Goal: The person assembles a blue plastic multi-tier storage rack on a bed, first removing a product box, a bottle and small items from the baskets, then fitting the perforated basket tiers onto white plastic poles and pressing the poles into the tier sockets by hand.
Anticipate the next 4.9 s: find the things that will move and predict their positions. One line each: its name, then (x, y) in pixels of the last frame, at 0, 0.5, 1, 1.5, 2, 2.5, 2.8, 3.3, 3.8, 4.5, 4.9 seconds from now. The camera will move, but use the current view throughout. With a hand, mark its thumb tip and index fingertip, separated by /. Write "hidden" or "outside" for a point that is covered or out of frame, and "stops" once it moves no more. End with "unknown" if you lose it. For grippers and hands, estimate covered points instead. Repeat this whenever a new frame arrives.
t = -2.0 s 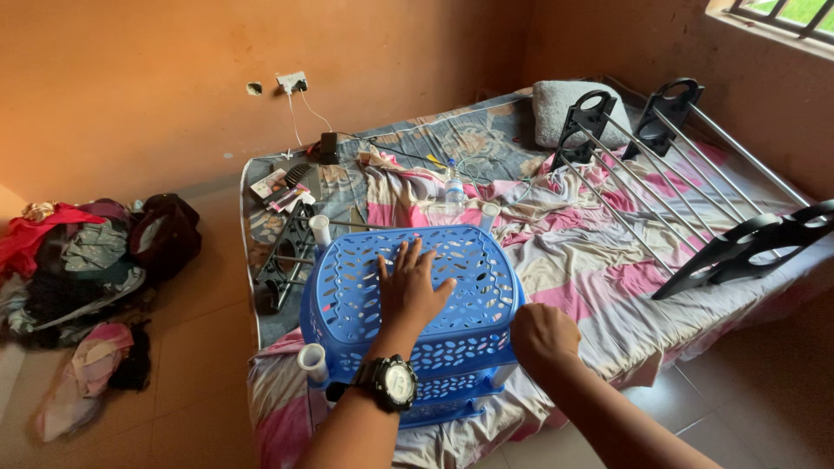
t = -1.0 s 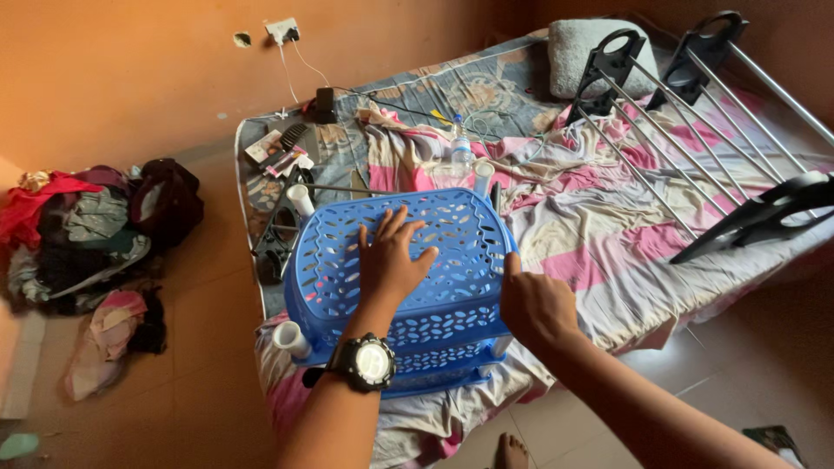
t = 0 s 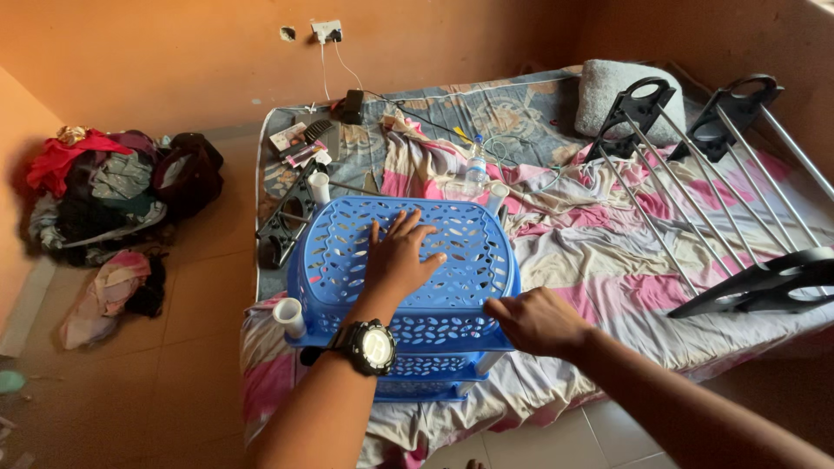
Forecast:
blue plastic tiered rack: (404, 287) (404, 287) (404, 287) (404, 287) (404, 287) (404, 287) (398, 296) (382, 299) (378, 282) (390, 274) (388, 275)
short white plastic pole: hidden (521, 318) (530, 315) (518, 315) (520, 321) (523, 326) (570, 284) (609, 336) (582, 386) (529, 340) (532, 344)
left hand: (442, 259)/(431, 231) (437, 257)/(426, 230) (444, 258)/(432, 230) (432, 259)/(421, 231) (433, 260)/(423, 233) (436, 262)/(426, 235) (428, 263)/(419, 237) (421, 248)/(408, 241) (448, 245)/(432, 217) (449, 249)/(434, 219) (454, 248)/(437, 220)
right hand: (498, 318)/(492, 311) (494, 308)/(502, 319) (499, 302)/(508, 323) (494, 294)/(499, 311) (502, 295)/(506, 317) (503, 312)/(515, 316) (549, 286)/(561, 274) (612, 318)/(598, 321) (584, 373)/(588, 369) (539, 334)/(531, 317) (544, 333)/(557, 304)

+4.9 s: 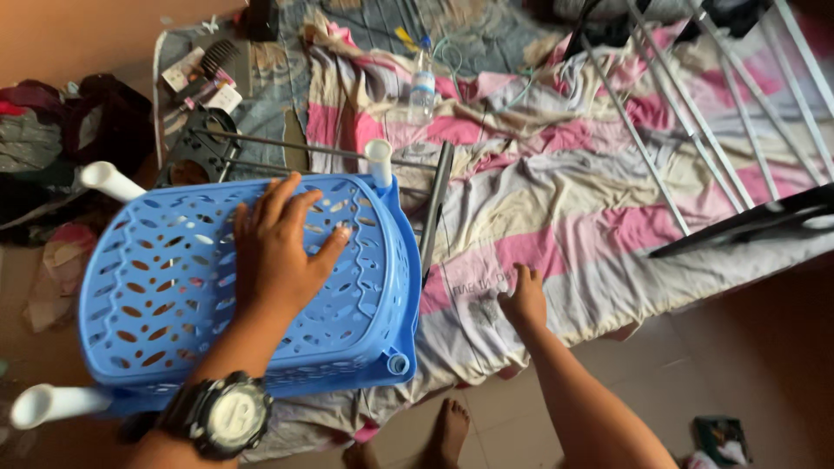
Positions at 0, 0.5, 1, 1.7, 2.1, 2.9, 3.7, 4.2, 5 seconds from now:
blue plastic tiered rack: (250, 287) (270, 311) (279, 315) (239, 348) (253, 335) (233, 276) (276, 259) (265, 250) (265, 250)
short white plastic pole: (379, 163) (379, 163) (379, 163) (379, 163) (379, 163) (379, 163) (372, 283) hidden hidden
short white plastic pole: (57, 404) (57, 404) (79, 409) (9, 254) (57, 146) stops
left hand: (345, 233)/(317, 197) (312, 214)/(283, 187) (182, 362)/(154, 314) (95, 221)/(95, 224) (143, 250)/(58, 237) (152, 241)/(133, 203) (274, 247)/(252, 192) (269, 243)/(255, 197) (264, 232)/(252, 189)
right hand: (500, 293)/(514, 258) (432, 248)/(446, 219) (400, 239)/(433, 219) (323, 415)/(373, 379) (409, 392)/(433, 369) (369, 262)/(360, 233) (397, 250)/(384, 262) (375, 240)/(368, 258) (365, 247)/(357, 274)

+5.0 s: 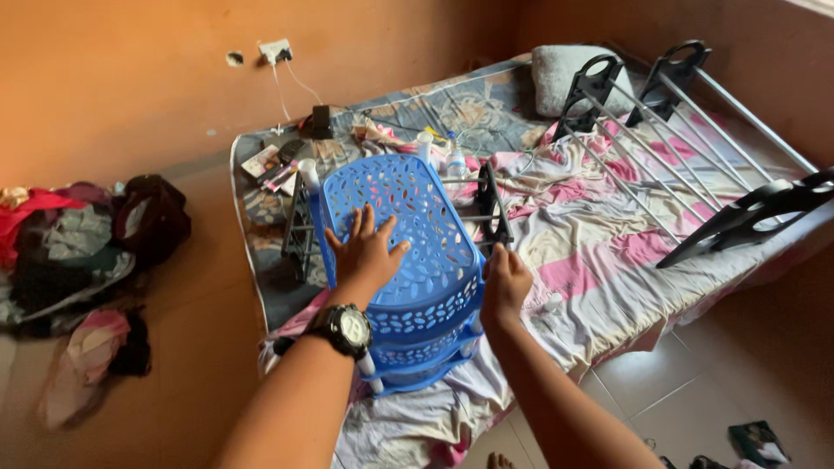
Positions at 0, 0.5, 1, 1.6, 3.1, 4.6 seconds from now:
blue plastic tiered rack: (401, 261) (401, 261) (401, 261) (401, 261) (401, 261) (379, 250)
short white plastic pole: hidden hidden (512, 265) (509, 270) (505, 259) (597, 296)
left hand: (407, 244)/(393, 216) (406, 240)/(391, 213) (407, 246)/(391, 218) (404, 247)/(389, 220) (409, 240)/(394, 213) (376, 253)/(364, 223)
right hand: (498, 238)/(490, 260) (502, 239)/(488, 249) (489, 250)/(482, 261) (485, 251)/(480, 262) (490, 236)/(491, 250) (585, 309)/(581, 293)

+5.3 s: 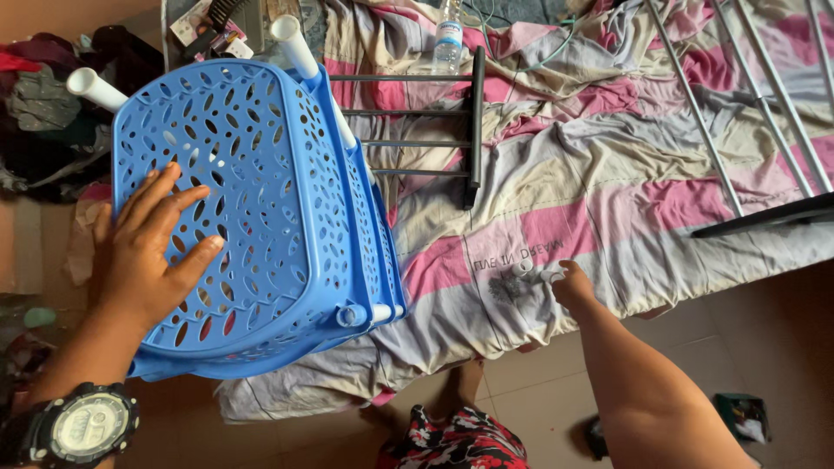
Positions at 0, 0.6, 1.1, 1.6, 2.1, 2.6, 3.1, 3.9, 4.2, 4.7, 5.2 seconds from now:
blue plastic tiered rack: (241, 219) (275, 220) (290, 225) (285, 244) (350, 225) (324, 203) (311, 199) (335, 196) stops
short white plastic pole: (294, 47) (294, 47) (294, 47) (294, 47) (294, 47) (294, 47) hidden hidden hidden (420, 264) (408, 275)
left hand: (217, 242)/(202, 192) (220, 216)/(145, 173) (210, 208)/(200, 191) (173, 196)/(207, 149) (313, 153)/(326, 94) (319, 156)/(288, 107) (318, 170)/(284, 126) (364, 172)/(326, 125) (357, 171)/(318, 126) (347, 171)/(306, 127) (347, 174)/(308, 128)
right hand: (553, 277)/(559, 250) (466, 183)/(465, 172) (336, 197)/(350, 196) (342, 316)/(323, 310) (386, 287)/(371, 266) (412, 296)/(405, 293) (375, 215)/(382, 266) (437, 239)/(431, 249) (436, 220)/(434, 245) (406, 226)/(416, 245) (409, 238)/(424, 249)

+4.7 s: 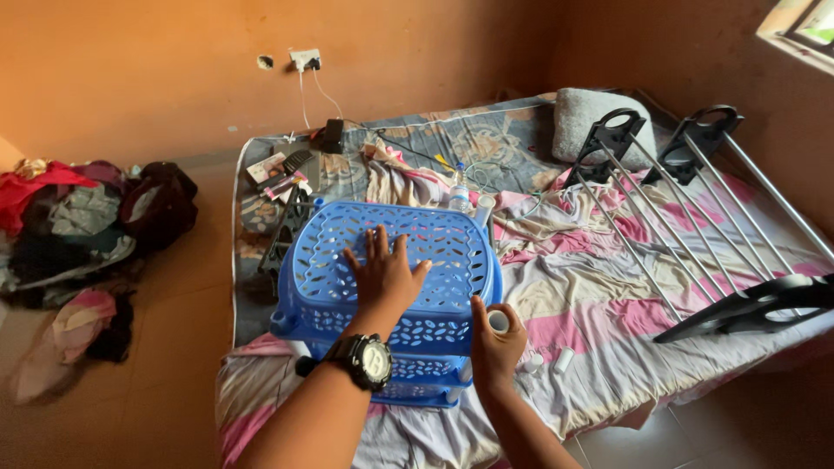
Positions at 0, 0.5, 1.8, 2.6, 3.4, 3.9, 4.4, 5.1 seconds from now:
blue plastic tiered rack: (388, 293) (388, 293) (370, 287) (367, 297) (395, 299) (428, 291) (422, 271) (417, 279)
short white plastic pole: (498, 322) (486, 328) (596, 301) (551, 341) (545, 349) stops
short white plastic pole: (483, 210) (483, 210) (483, 210) (483, 210) (487, 212) (535, 294) (514, 284) (518, 294)
left hand: (428, 265)/(400, 235) (428, 267)/(401, 236) (423, 258)/(390, 237) (420, 269)/(393, 249) (354, 329)/(331, 330) (375, 256)/(344, 233) (372, 228)/(343, 200) (435, 244)/(414, 215)
right hand: (477, 301)/(481, 318) (479, 310)/(488, 319) (580, 301)/(589, 294) (540, 349)/(544, 329) (468, 211)/(469, 198) (523, 297)/(529, 283) (499, 289)/(509, 276) (510, 282)/(508, 287)

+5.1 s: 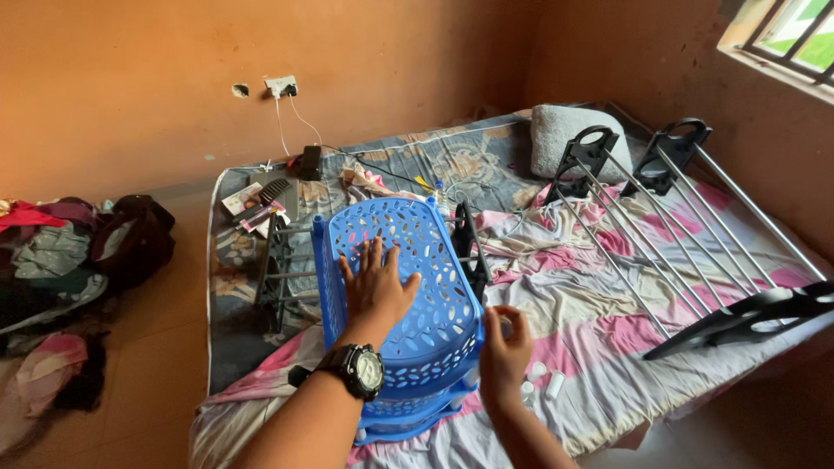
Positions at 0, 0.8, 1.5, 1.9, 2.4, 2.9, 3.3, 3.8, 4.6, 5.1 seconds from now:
blue plastic tiered rack: (401, 310) (401, 310) (401, 310) (401, 310) (401, 310) (384, 306) (378, 306) (378, 302) (382, 302) (387, 318)
short white plastic pole: (503, 326) hidden hidden (494, 342) (491, 338) (488, 333) (530, 306) (570, 366) (530, 355) (530, 355)
left hand: (415, 276)/(393, 246) (410, 279)/(387, 249) (412, 283)/(389, 252) (410, 284)/(388, 253) (409, 283)/(387, 252) (397, 283)/(376, 250) (389, 288)/(371, 255) (385, 290)/(367, 258) (389, 288)/(371, 256) (402, 293)/(379, 259)
right hand: (494, 313)/(492, 317) (495, 298)/(488, 328) (494, 308)/(489, 332) (487, 327)/(488, 334) (478, 327)/(483, 343) (459, 319)/(464, 334) (524, 296)/(524, 290) (558, 367)/(563, 357) (557, 338)/(556, 331) (457, 333)/(468, 319)

